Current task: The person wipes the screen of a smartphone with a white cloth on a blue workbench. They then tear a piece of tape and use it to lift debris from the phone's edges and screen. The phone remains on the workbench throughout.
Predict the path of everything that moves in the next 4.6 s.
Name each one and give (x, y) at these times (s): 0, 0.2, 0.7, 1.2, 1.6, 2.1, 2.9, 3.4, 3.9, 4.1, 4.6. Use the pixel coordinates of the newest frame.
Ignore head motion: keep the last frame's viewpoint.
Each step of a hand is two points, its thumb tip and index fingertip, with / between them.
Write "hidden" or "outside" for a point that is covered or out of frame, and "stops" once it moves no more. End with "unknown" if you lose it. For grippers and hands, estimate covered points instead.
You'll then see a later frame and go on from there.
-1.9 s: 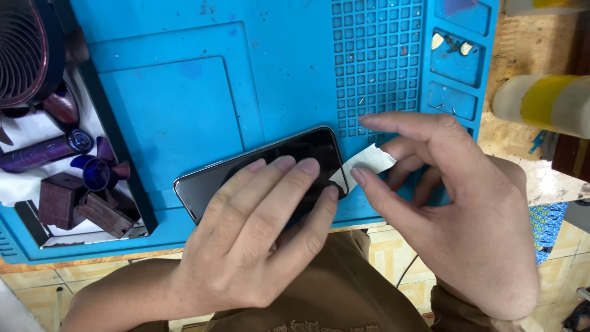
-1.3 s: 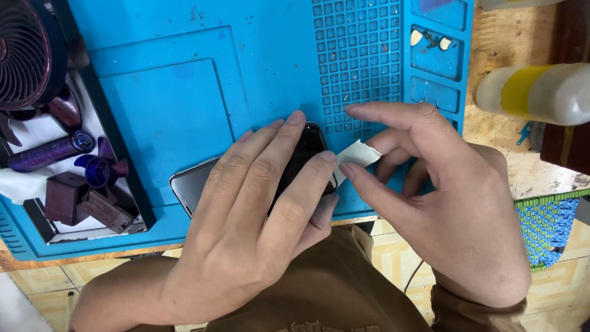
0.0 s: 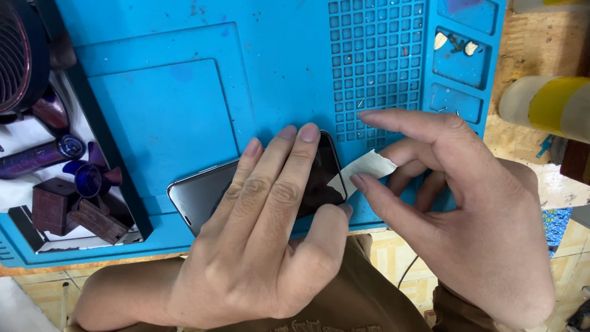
piece of white tape: (368, 168) (368, 168) (368, 169) (368, 168) (369, 168) (370, 168) (382, 174) (411, 183) (443, 214) (434, 212) (417, 209)
left hand: (340, 206)/(323, 219) (343, 215)/(329, 221) (353, 220)/(323, 226) (359, 215)/(316, 230) (360, 214)/(315, 231) (361, 217)/(312, 232) (359, 219)/(309, 236) (341, 218)/(304, 240) (320, 219)/(304, 241) (328, 220)/(304, 240) (341, 216)/(305, 239)
right hand: (357, 179)/(367, 117) (358, 180)/(367, 118) (355, 180)/(368, 119) (357, 179)/(369, 118) (359, 182)/(367, 118) (359, 181)/(367, 119) (373, 183)/(384, 119) (409, 193)/(424, 166) (445, 214)/(443, 197) (441, 216)/(438, 194) (446, 220)/(437, 187)

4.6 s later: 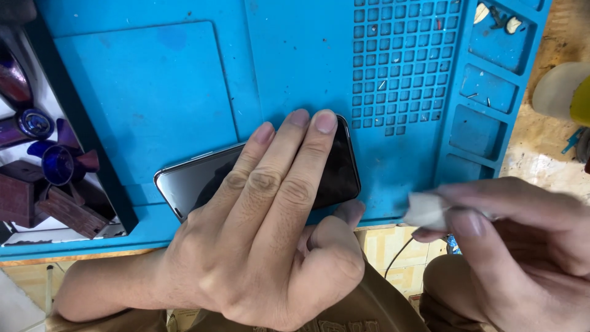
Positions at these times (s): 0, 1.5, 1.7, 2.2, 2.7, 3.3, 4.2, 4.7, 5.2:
piece of white tape: (433, 210) (385, 176) (379, 176) (376, 177) (375, 181) (371, 187) (376, 188) (375, 193) (375, 194)
left hand: (363, 223)/(318, 245) (347, 219)/(316, 243) (357, 219)/(315, 241) (351, 221)/(314, 241) (357, 221)/(313, 242) (356, 222)/(313, 244) (361, 228)/(314, 247) (362, 224)/(316, 245) (365, 227)/(314, 245)
right hand: (467, 224)/(457, 187) (404, 176)/(417, 160) (397, 171)/(410, 158) (383, 163)/(398, 154) (383, 172)/(399, 158) (382, 177)/(390, 163) (390, 176)/(394, 168) (387, 180)/(393, 170) (386, 180)/(391, 172)

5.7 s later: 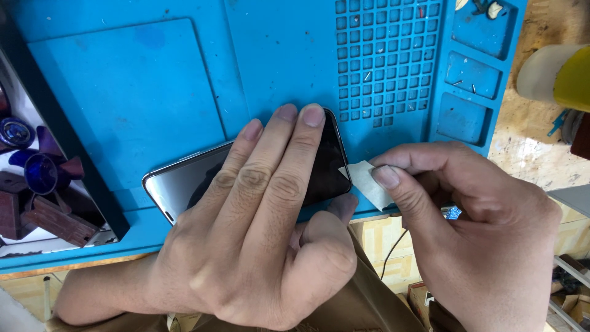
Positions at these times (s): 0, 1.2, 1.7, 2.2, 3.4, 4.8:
piece of white tape: (369, 183) (370, 176) (360, 173) (368, 171) (441, 206) (419, 232)
left hand: (362, 215)/(310, 239) (301, 227)/(307, 242) (367, 218)/(315, 237) (370, 215)/(317, 234) (375, 210)/(315, 240) (375, 210)/(317, 236)
right hand: (379, 169)/(381, 159) (336, 164)/(369, 161) (375, 164)/(375, 168) (384, 162)/(383, 168) (457, 211)/(468, 193) (438, 263)/(429, 238)

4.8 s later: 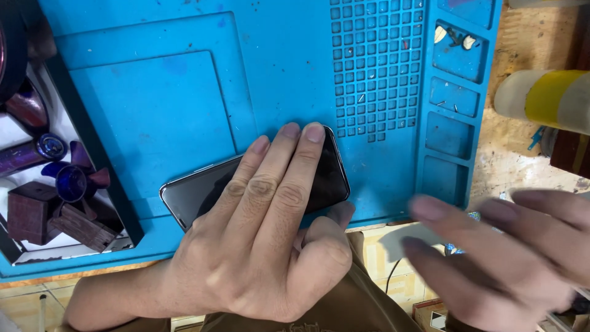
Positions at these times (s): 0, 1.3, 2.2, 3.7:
piece of white tape: (406, 242) (460, 253) (442, 238) (423, 236)
left hand: (359, 218)/(310, 242) (356, 225)/(299, 225) (255, 261)/(282, 217) (301, 234)/(327, 200)
right hand: (423, 270)/(415, 247) (464, 274)/(462, 263) (440, 252)/(443, 245) (418, 247)/(433, 251)

